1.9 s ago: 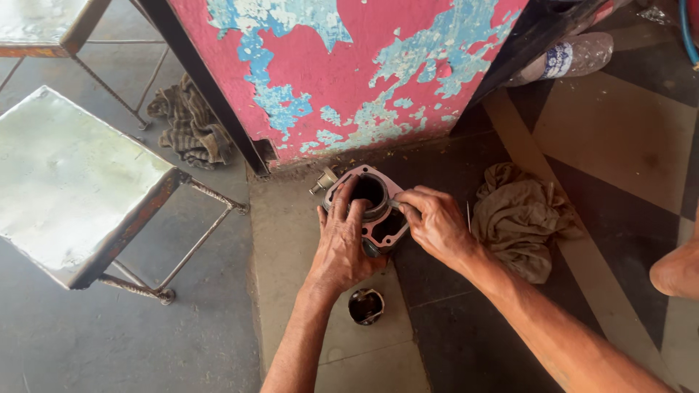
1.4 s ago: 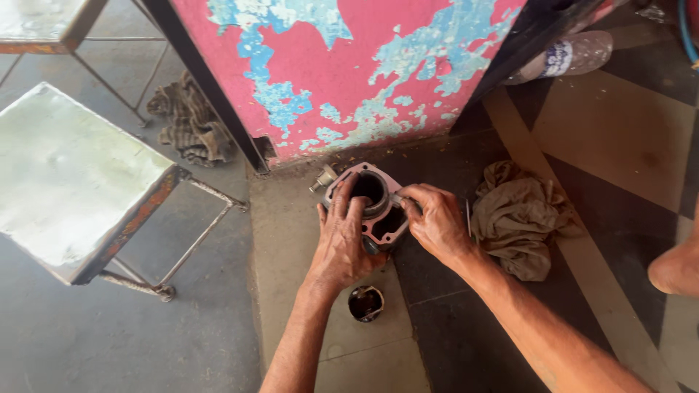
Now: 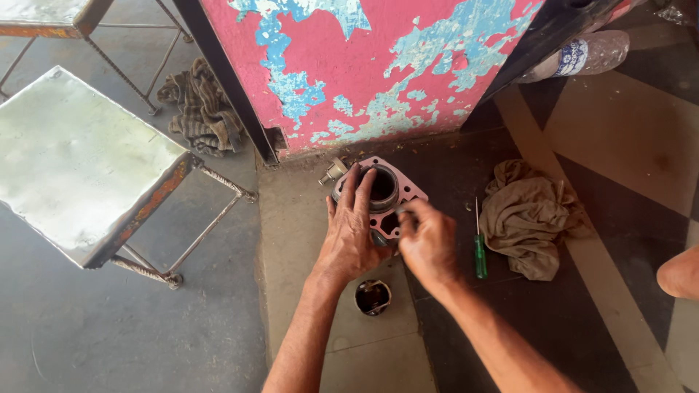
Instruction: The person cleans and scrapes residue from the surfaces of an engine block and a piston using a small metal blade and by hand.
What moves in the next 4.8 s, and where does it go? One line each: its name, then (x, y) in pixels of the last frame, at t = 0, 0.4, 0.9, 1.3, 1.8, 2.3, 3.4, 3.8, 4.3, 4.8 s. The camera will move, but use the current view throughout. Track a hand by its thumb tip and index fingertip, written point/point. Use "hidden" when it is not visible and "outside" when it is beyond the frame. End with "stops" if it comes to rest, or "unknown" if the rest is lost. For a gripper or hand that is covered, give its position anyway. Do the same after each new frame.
finned engine cylinder block: (379, 201) (379, 202) (382, 206) (369, 219) stops
small flat metal blade: (402, 212) (400, 216) (417, 189) (417, 220) (388, 198) (392, 208) (391, 212) (389, 201) (391, 215) (388, 205)
left hand: (389, 250)/(369, 172) (390, 244)/(367, 171) (391, 220)/(358, 168) (375, 233)/(351, 174) (376, 226)/(349, 174) (376, 226)/(350, 174) (375, 224)/(343, 170) (375, 220)/(348, 175) stops
right hand: (399, 215)/(396, 212) (396, 219)/(392, 214) (426, 186)/(427, 182) (420, 224)/(413, 223) (395, 201)/(390, 193) (400, 207)/(390, 199) (400, 209)/(393, 203) (399, 204)/(392, 199) (400, 210)/(393, 206) (396, 212)/(393, 209)

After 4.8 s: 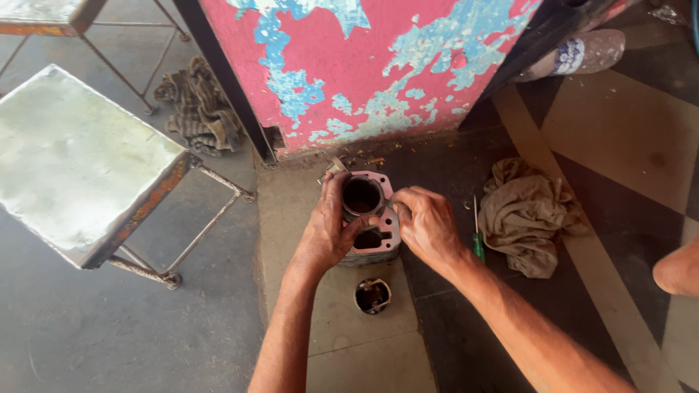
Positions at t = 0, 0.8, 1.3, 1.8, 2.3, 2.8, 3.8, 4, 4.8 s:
small flat metal blade: (390, 204) (392, 206) (392, 205) (392, 204) (393, 204) (404, 203) (438, 204) (465, 232) (476, 241)
left hand: (377, 219)/(349, 174) (377, 221)/(344, 175) (364, 217)/(342, 174) (386, 229)/(349, 181) (371, 223)/(344, 176) (376, 231)/(352, 174) (349, 203)/(329, 165) (334, 184)/(317, 177) (347, 194)/(317, 189)
right hand: (398, 211)/(395, 208) (398, 204)/(394, 200) (397, 199)/(387, 188) (400, 198)/(391, 186) (403, 212)/(395, 207) (403, 209)/(400, 202) (438, 210)/(435, 204) (472, 241)/(465, 229) (481, 252)/(475, 235)

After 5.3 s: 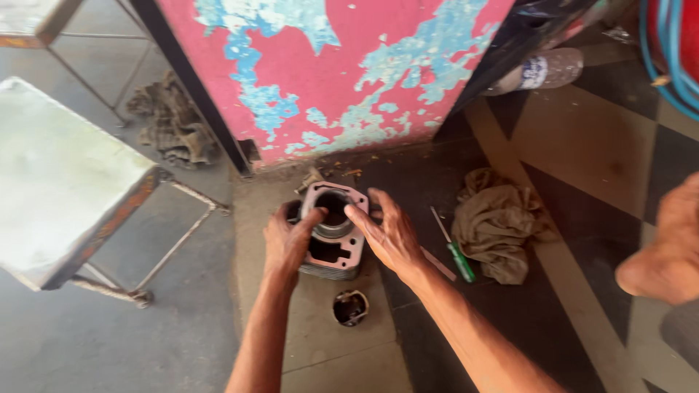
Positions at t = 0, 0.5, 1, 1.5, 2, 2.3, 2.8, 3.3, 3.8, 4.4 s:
finned engine cylinder block: (331, 229) (340, 224) (370, 236) (361, 219) (325, 208) (316, 208) (324, 217) (341, 222) (353, 232) (354, 233)
small flat metal blade: (439, 265) (439, 265) (439, 265) (439, 265) (439, 265) (439, 265) (422, 254) (422, 256) (413, 253) (388, 255)
left hand: (319, 213)/(299, 204) (383, 225)/(355, 180) (377, 247)/(340, 214) (351, 244)/(373, 195) (320, 233)/(305, 175) (317, 225)/(290, 176) (323, 235)/(303, 188) (336, 246)/(322, 191) (341, 263)/(338, 199) (303, 193)/(302, 187)
right hand: (348, 212)/(372, 190) (373, 217)/(366, 186) (404, 224)/(399, 197) (440, 224)/(435, 208) (459, 240)/(465, 223) (457, 252)/(465, 236) (433, 265)/(438, 253) (429, 264)/(433, 261) (424, 257)/(417, 251) (409, 264)/(401, 245)

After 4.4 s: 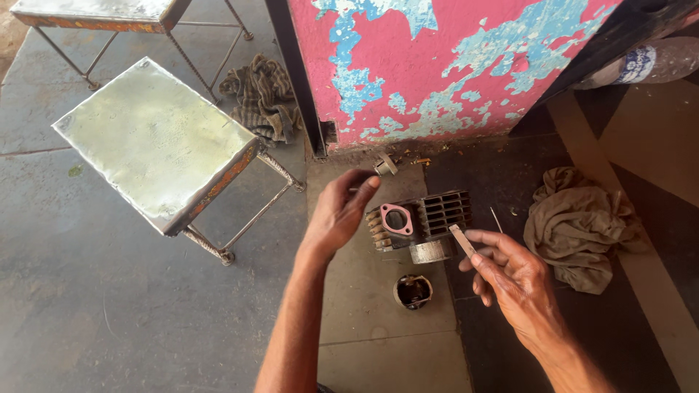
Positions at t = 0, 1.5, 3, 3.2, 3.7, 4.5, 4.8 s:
small flat metal blade: (464, 242) (411, 224) (402, 239) (398, 238) stops
left hand: (377, 178)/(373, 174) (371, 176)/(386, 204) (374, 182)/(388, 197) stops
right hand: (475, 259)/(467, 239) (420, 234)/(417, 216) (420, 255)/(410, 232) (417, 252)/(405, 230) (416, 248)/(403, 227) (425, 248)/(411, 227) (423, 249)/(408, 228)

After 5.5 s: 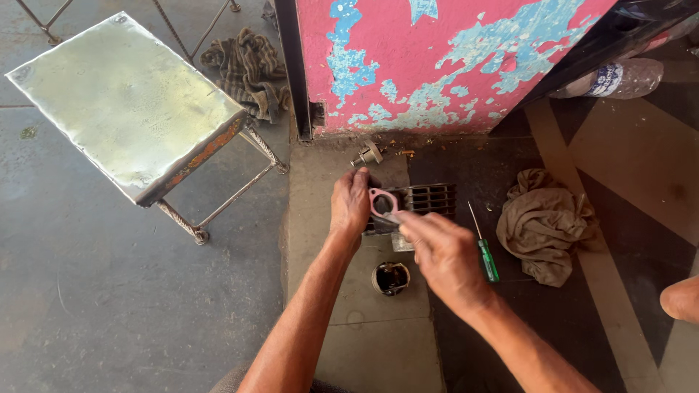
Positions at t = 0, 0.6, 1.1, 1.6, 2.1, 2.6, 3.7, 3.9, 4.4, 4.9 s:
finned engine cylinder block: (407, 213) (410, 209) (404, 210) (396, 209) (396, 208) stops
small flat metal blade: (392, 217) (499, 183) (447, 196) (392, 210) (382, 207) hidden (378, 197) (387, 201) (379, 195) (380, 198)
left hand: (363, 169)/(375, 186) (437, 240)/(437, 231) (451, 263)/(471, 233) (451, 245)/(458, 206) (442, 248)/(456, 211) (442, 251)/(452, 218) (436, 248)/(447, 223) (438, 244)/(454, 209) (436, 246)/(446, 222) (438, 243)/(447, 215)
right hand: (408, 233)/(401, 214) (511, 204)/(510, 196) (436, 213)/(427, 200) (398, 221)/(393, 202) (396, 218)/(383, 202) (383, 208)/(377, 191) (395, 212)/(388, 196) stops

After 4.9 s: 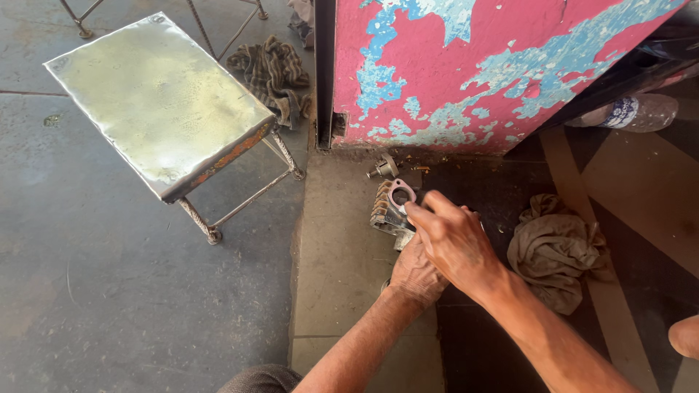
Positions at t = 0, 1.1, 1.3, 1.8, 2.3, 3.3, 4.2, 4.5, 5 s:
finned engine cylinder block: (413, 215) (413, 217) (415, 214) (409, 209) (422, 212) (447, 204) (444, 219) (449, 218) (463, 217)
small flat metal blade: (403, 209) (396, 203) (402, 208) (405, 199) (483, 198) hidden (489, 217) (495, 219) (495, 237)
left hand: (452, 257)/(464, 231) (454, 253)/(470, 224) (455, 252)/(472, 218) (454, 245)/(467, 213) (461, 256)/(481, 217) (470, 241)/(425, 183) (462, 252)/(390, 193) (469, 246)/(397, 203) (459, 247)/(428, 203)
right hand: (415, 221)/(409, 206) (413, 217)/(404, 204) (417, 224)/(407, 207) (420, 218)/(411, 206) (489, 204)/(488, 194) (469, 208)/(469, 206) (492, 221)/(492, 213) (495, 229)/(493, 218) (497, 244)/(491, 230)

